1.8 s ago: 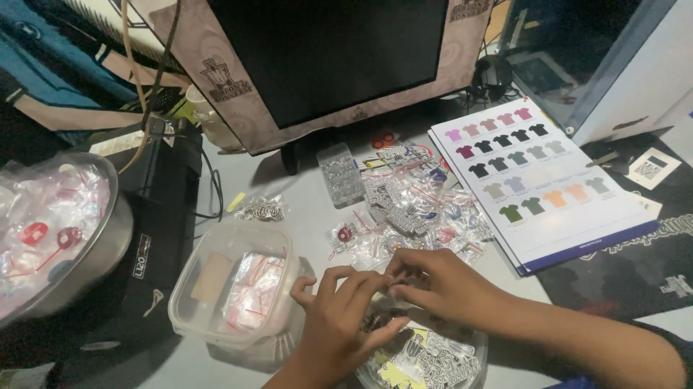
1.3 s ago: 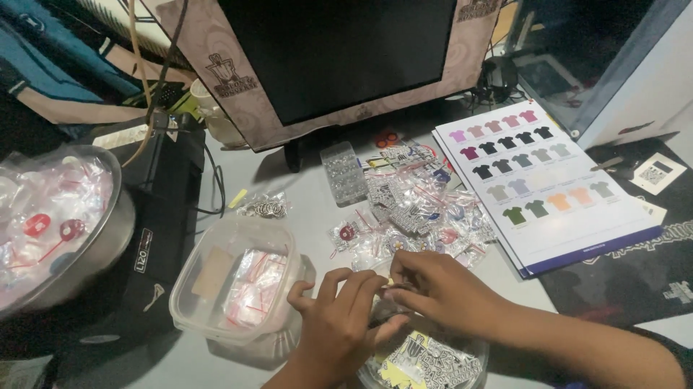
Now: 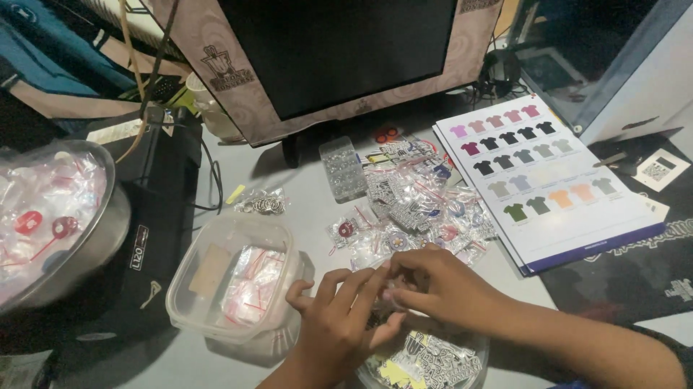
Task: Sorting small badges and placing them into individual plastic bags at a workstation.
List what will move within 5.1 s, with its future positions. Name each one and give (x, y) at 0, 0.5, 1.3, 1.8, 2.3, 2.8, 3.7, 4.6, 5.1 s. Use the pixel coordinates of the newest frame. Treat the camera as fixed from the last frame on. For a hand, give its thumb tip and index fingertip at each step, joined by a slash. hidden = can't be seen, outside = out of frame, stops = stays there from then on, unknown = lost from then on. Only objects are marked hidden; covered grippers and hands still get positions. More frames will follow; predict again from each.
black-and-white logo sticker: hidden (394, 283) (382, 282) (390, 272) (383, 287) (385, 292) (391, 294) (382, 299) (379, 303)
right hand: (386, 299)/(391, 294) (391, 294)/(406, 296) (399, 289)/(398, 287) (395, 287)/(393, 254) (396, 286)/(390, 272) (392, 283)/(387, 276) (394, 297)/(387, 289) (390, 287)/(383, 293) (390, 295)/(392, 296)

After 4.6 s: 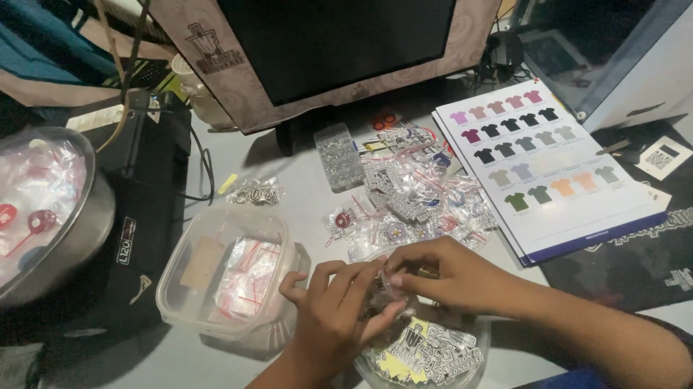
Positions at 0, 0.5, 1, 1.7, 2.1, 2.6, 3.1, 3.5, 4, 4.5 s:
small clear zip bag with red seal: (384, 291) (383, 292) (382, 291) (381, 295) (378, 290) (375, 269) (380, 269) (381, 270) stops
black-and-white logo sticker: (382, 293) (379, 296) (377, 296) (377, 300) (376, 292) (373, 267) (378, 268) (379, 269) stops
left hand: (400, 299)/(377, 266) (396, 298)/(382, 266) (399, 297)/(382, 262) (400, 300)/(381, 264) (403, 308)/(368, 255) (356, 273)/(346, 248) (365, 280)/(350, 255) (366, 281)/(349, 256) (368, 280)/(354, 256) (371, 281)/(355, 253)
right hand: (391, 281)/(383, 286) (391, 288)/(392, 289) (389, 290)/(387, 288) (389, 296)/(384, 298) (391, 276)/(387, 281) (398, 266)/(391, 266) (404, 259)/(400, 261) (401, 266)/(400, 265) (400, 267)/(403, 267) (395, 269)/(399, 272)

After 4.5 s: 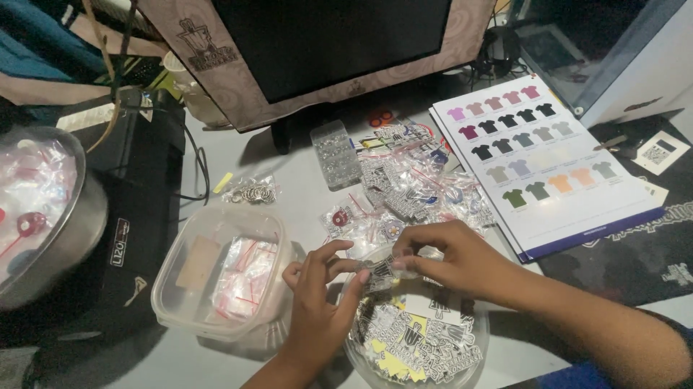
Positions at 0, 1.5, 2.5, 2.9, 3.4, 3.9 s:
small clear zip bag with red seal: (383, 268) (384, 286) (353, 268) (351, 264) (355, 269) (359, 276)
black-and-white logo sticker: (380, 269) (379, 293) (344, 261) (341, 258) (346, 274) (354, 282)
black-and-white logo sticker: hidden hidden hidden hidden (404, 225) (391, 242)
left hand: (368, 278)/(352, 250) (401, 292)/(383, 266) (374, 272)/(353, 237) (362, 263)/(345, 229) (374, 277)/(351, 242) (386, 286)/(364, 248)
right hand: (392, 266)/(396, 269) (390, 285)/(389, 275) (379, 293)/(380, 291) (376, 302)/(383, 284) (384, 233)/(388, 230) (381, 264)/(378, 236)

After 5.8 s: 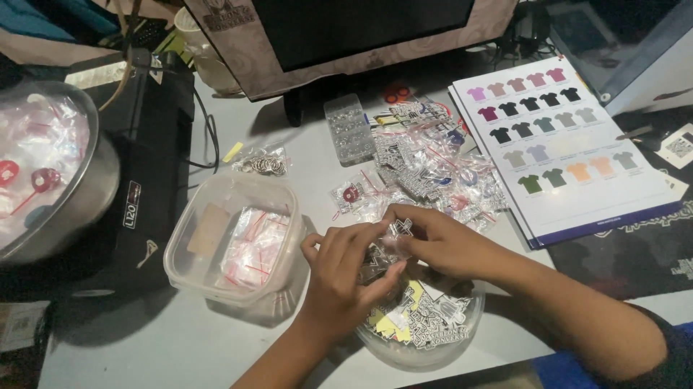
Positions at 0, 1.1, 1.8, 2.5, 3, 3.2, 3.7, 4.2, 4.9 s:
small clear zip bag with red seal: (381, 256) (381, 258) (378, 237) (380, 237) (380, 239) (383, 238) (384, 239) (386, 236) (389, 229)
black-and-white logo sticker: (397, 231) (386, 250) (377, 235) (379, 236) (376, 238) (378, 236) (381, 236) (380, 233) (383, 227)
left hand: (402, 265)/(388, 226) (401, 265)/(387, 232) (361, 240)/(357, 217) (365, 245)/(355, 219) (363, 244)/(354, 217) (364, 244)/(352, 217) (369, 247)/(357, 217) (371, 240)/(360, 213) (362, 231)/(360, 227)
right hand: (387, 242)/(382, 243) (385, 248)/(393, 254) (398, 229)/(391, 225) (397, 235)/(392, 232) (395, 238)/(392, 238) (400, 239)/(393, 237) (398, 239)/(401, 241) (398, 240)/(400, 239) (407, 228)/(397, 223)

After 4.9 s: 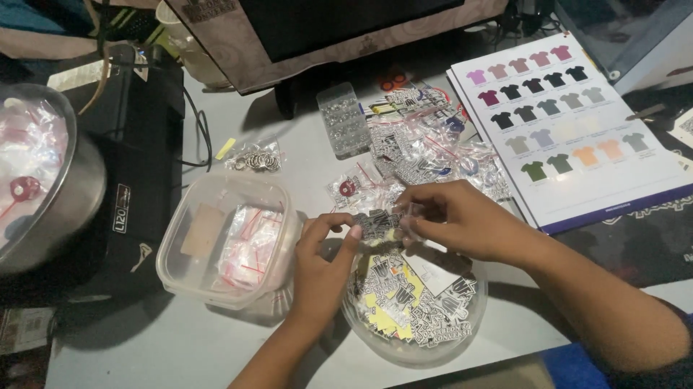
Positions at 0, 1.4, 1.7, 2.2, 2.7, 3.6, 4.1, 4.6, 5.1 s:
small clear zip bag with red seal: (384, 224) (373, 212) (403, 157) (417, 150) hidden hidden hidden hidden hidden
black-and-white logo sticker: (379, 223) (370, 213) (402, 156) (417, 150) hidden hidden hidden hidden hidden
small clear zip bag with red seal: hidden hidden hidden hidden (259, 234) (378, 192) (377, 203) (371, 208) (371, 239)
left hand: (357, 227)/(355, 223) (348, 223)/(344, 219) (347, 230)/(347, 227) (282, 269)/(263, 256) (258, 271)/(254, 240) (349, 218)/(375, 230) (324, 214)/(361, 232) (366, 229)/(345, 189) (391, 254)/(368, 217)
right hand: (403, 223)/(393, 218) (407, 201)/(394, 177) (434, 159)/(430, 146) (448, 131)/(450, 114) (443, 141)/(453, 120) (419, 182)/(403, 165) (402, 196)/(400, 194) (399, 211)/(398, 210) (393, 238)/(392, 232)

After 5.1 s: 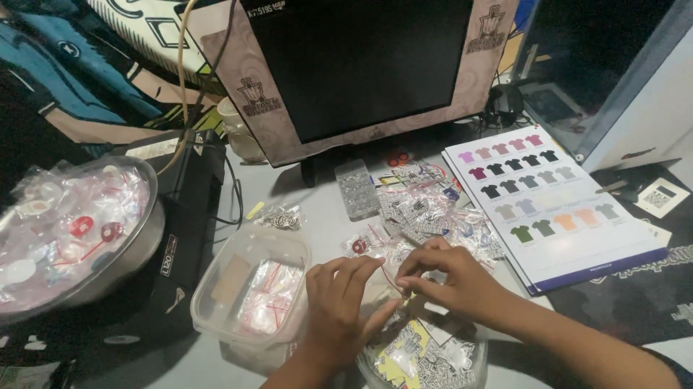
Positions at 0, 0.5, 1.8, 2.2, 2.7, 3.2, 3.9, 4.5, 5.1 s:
left hand: (398, 299)/(378, 265) (394, 301)/(378, 261) (393, 295)/(381, 261) (391, 294)/(380, 262) (388, 292)/(377, 260) (389, 293)/(375, 258) (402, 307)/(391, 271) (403, 309)/(394, 270) (405, 311)/(396, 275)
right hand: (400, 287)/(398, 282) (397, 297)/(391, 283) (404, 270)/(401, 270) (394, 326)/(405, 305) (401, 322)/(396, 311) (417, 257)/(420, 262) (401, 278)/(407, 263) (398, 287)/(394, 264) (397, 292)/(394, 276)

